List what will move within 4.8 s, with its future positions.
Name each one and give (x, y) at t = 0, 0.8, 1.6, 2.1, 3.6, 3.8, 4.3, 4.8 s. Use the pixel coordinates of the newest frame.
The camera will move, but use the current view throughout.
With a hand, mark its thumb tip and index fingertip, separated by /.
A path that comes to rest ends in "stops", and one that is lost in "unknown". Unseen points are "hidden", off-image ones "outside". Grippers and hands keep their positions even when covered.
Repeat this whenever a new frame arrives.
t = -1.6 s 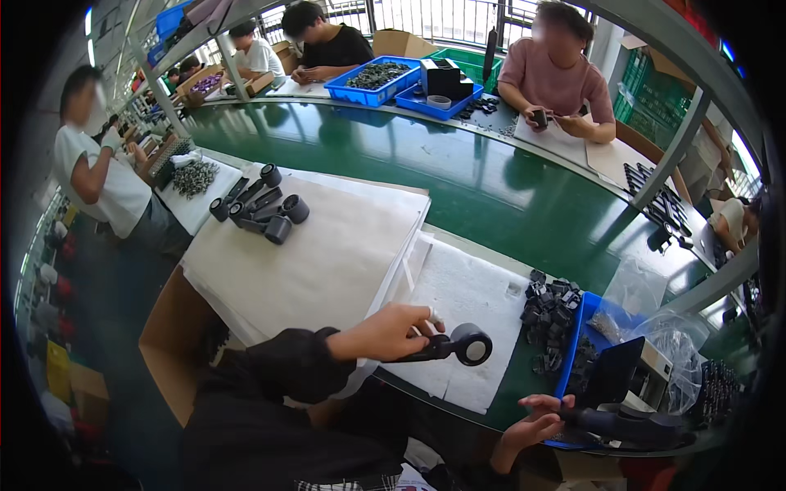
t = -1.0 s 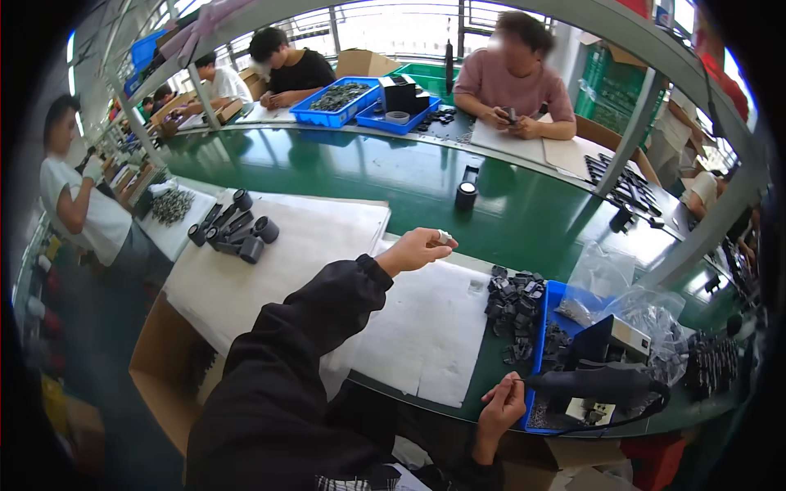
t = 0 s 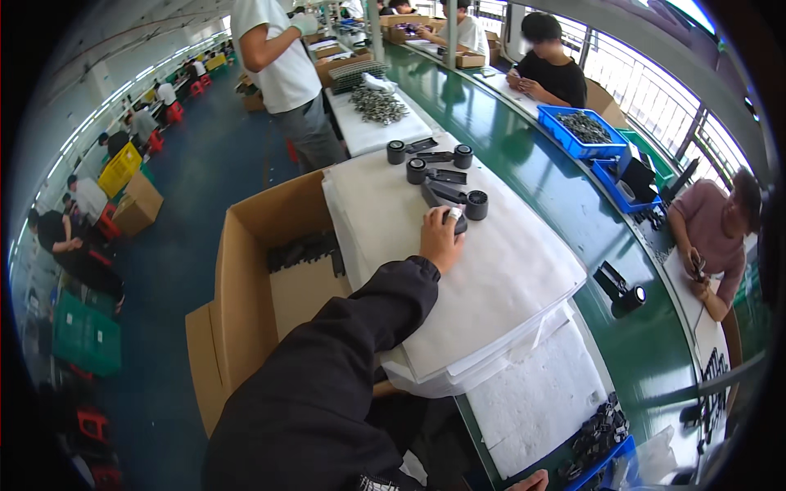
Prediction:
black handheld fan: hidden hidden hidden hidden (464, 479) (486, 450) (526, 416) (523, 428)
dark electric screwdriver: outside outside outside outside outside outside outside (586, 481)
black handheld fan: (445, 210) (465, 228) stops
left hand: (461, 235)/(459, 209) (529, 261)/(546, 244) (582, 429)/(651, 414) (610, 352)/(657, 327) (476, 469)/(452, 477) (493, 436)/(478, 456) (541, 413)/(537, 426) (535, 425)/(528, 435)
right hand: (540, 473)/(540, 472) (533, 462)/(519, 476) (524, 458)/(514, 473) outside outside outside outside outside/(597, 466)

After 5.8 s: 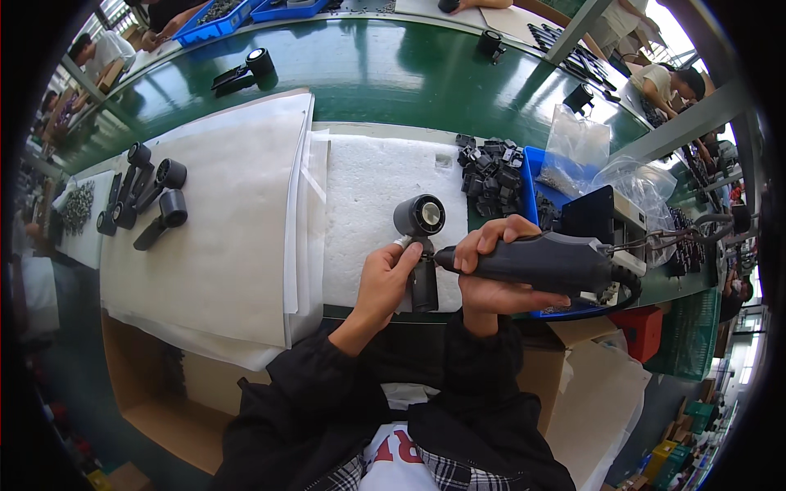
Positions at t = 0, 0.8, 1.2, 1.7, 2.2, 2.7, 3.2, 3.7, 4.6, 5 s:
black handheld fan: (421, 245) (421, 244) (421, 244) (401, 242) (425, 244) (461, 224) (469, 209) (429, 242) (412, 260) (408, 268)
dark electric screwdriver: (531, 261) (540, 265) (539, 269) (526, 251) (547, 266) (590, 253) (618, 269) (642, 285) (642, 285) (639, 207)
left hand: (417, 244)/(424, 257) (409, 237)/(434, 253) (408, 236)/(433, 252) (387, 236)/(407, 244) (418, 242)/(437, 251) (446, 237)/(451, 244) (443, 227)/(450, 240) (419, 245)/(435, 257) (407, 263)/(403, 230) (399, 274)/(404, 257)
right hand: (570, 320)/(503, 232) (580, 322)/(516, 237) (577, 333)/(519, 240) (545, 308)/(464, 213) (584, 324)/(520, 234) (616, 284)/(606, 217) (446, 232)/(463, 215) (435, 255)/(440, 234) (633, 286)/(659, 268) (656, 222)/(652, 187)

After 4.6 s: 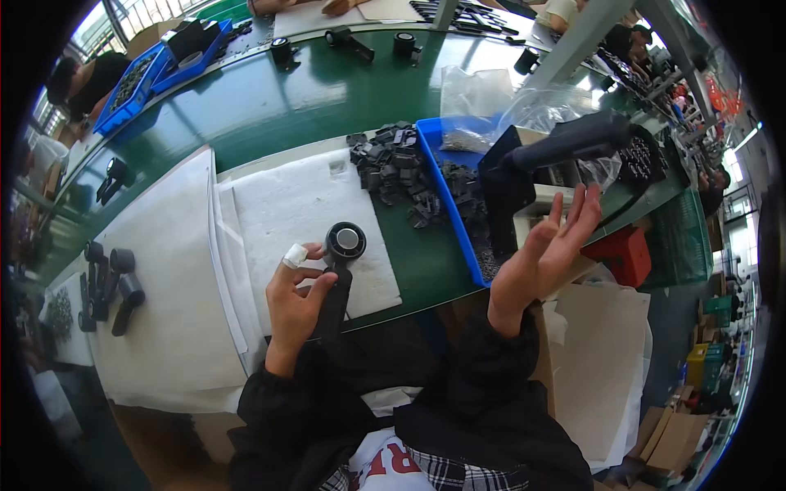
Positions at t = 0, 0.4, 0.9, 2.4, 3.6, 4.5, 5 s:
black handheld fan: (339, 270) (338, 279) (342, 276) (364, 268) (355, 255) (356, 267) (352, 269)
dark electric screwdriver: (567, 142) (544, 135) (524, 218) (495, 313) (521, 305) (568, 180) (568, 180)
small black plastic cover: hidden hidden hidden hidden (356, 268) (584, 282) hidden
left hand: (330, 275)/(316, 246) (331, 287)/(329, 270) (345, 294)/(334, 267) (370, 292)/(367, 259) (361, 281)/(350, 257) (359, 296)/(334, 248) (354, 291)/(336, 252)
right hand: (557, 223)/(595, 191) (564, 142)/(554, 107) (571, 253)/(534, 149) (522, 405)/(478, 246) (563, 398)/(544, 259) (584, 290)/(591, 284) (570, 212)/(566, 212)

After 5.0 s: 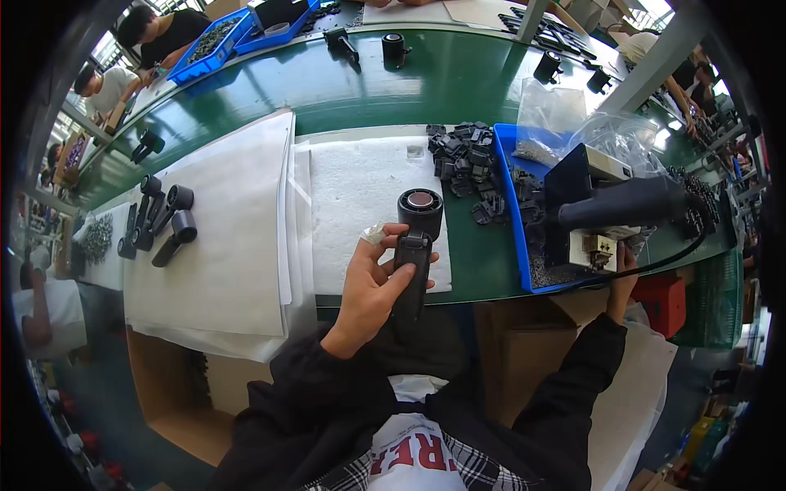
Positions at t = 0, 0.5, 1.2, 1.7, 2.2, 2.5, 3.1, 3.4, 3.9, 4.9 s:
black handheld fan: (415, 245) (411, 257) (413, 267) (387, 234) (388, 228) (384, 227) (374, 226) (373, 223) (392, 245) (389, 241)
dark electric screwdriver: (620, 205) (620, 205) (620, 205) (620, 205) (620, 205) (620, 205) (620, 205) (620, 205) (687, 291) (665, 208)
small black plastic cover: hidden hidden hidden (487, 215) (395, 233) (386, 234) (382, 235) hidden hidden hidden
left hand: (412, 266)/(403, 226) (403, 266)/(399, 232) (392, 283)/(399, 243) (375, 257)/(375, 226) (382, 254)/(378, 224) (379, 253)/(377, 229) (373, 243)/(361, 233) (369, 236)/(358, 226) (385, 242)/(378, 236) (382, 241)/(376, 232)
right hand: (621, 244)/(618, 243) (659, 337)/(656, 326) (631, 322)/(628, 306) (485, 223)/(486, 215) (401, 242)/(400, 230) (390, 246)/(388, 235) (379, 260)/(386, 256) (480, 263)/(520, 259) (694, 343)/(668, 257) (700, 213)/(644, 190)

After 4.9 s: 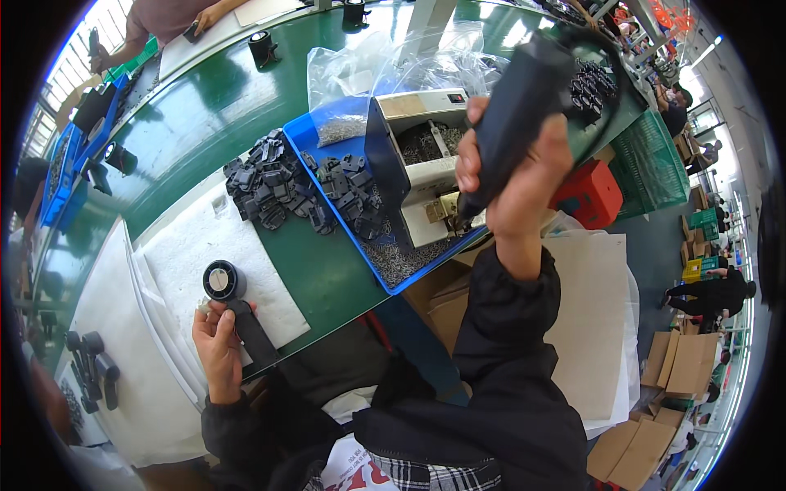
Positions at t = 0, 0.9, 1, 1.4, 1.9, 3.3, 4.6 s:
black handheld fan: (236, 307) (250, 301) (248, 302) (249, 301) (252, 301) (291, 327) (522, 130)
dark electric screwdriver: (510, 125) (312, 313) (300, 320) (284, 321) (279, 319) (421, 145) (421, 145)
left hand: (228, 312)/(221, 305) (248, 306)/(241, 298) (246, 307)/(240, 299) (246, 306)/(241, 298) (250, 307)/(243, 297) (282, 348)/(269, 336) (238, 294)/(245, 287)
right hand: (572, 109)/(470, 114) (371, 399)/(248, 290) (340, 400)/(237, 305) (300, 396)/(224, 309) (298, 389)/(214, 309) (311, 364)/(316, 314) (522, 151)/(527, 136)

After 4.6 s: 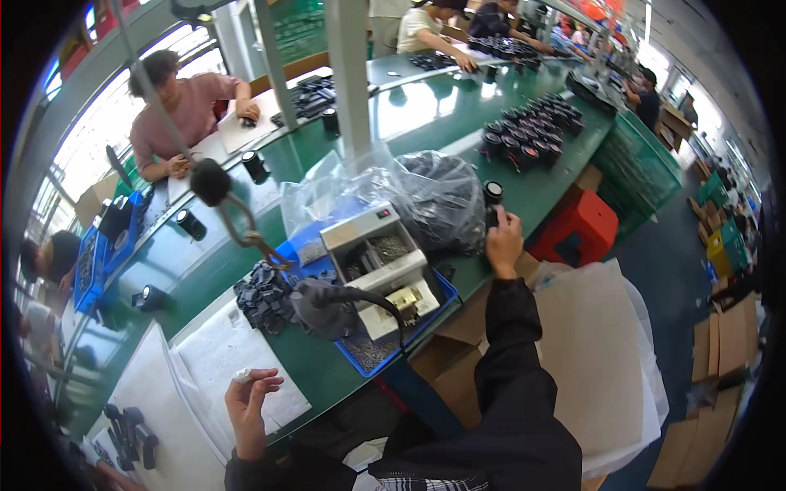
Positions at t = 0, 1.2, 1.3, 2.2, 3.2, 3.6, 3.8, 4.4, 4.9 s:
black handheld fan: (150, 298) (150, 298) (150, 298) (136, 313) (123, 329) stops
black handheld fan: (189, 225) (189, 225) (189, 225) (189, 225) (189, 225) (134, 263) (144, 260) (169, 310) (199, 392)
left hand: (257, 378)/(263, 374) (188, 391)/(186, 381) (192, 386)/(189, 377) (151, 310)/(133, 309) (165, 270)/(148, 262) (175, 244)/(151, 242) (181, 236)/(161, 233) (202, 304)/(192, 287) (235, 378)/(214, 359)
right hand: (497, 224)/(499, 208) (380, 206)/(386, 195) (374, 206)/(380, 196) (527, 204)/(535, 200) (423, 181)/(429, 178) (419, 187)/(425, 187) (405, 193)/(410, 192) (368, 203)/(372, 206) (424, 184)/(424, 188)

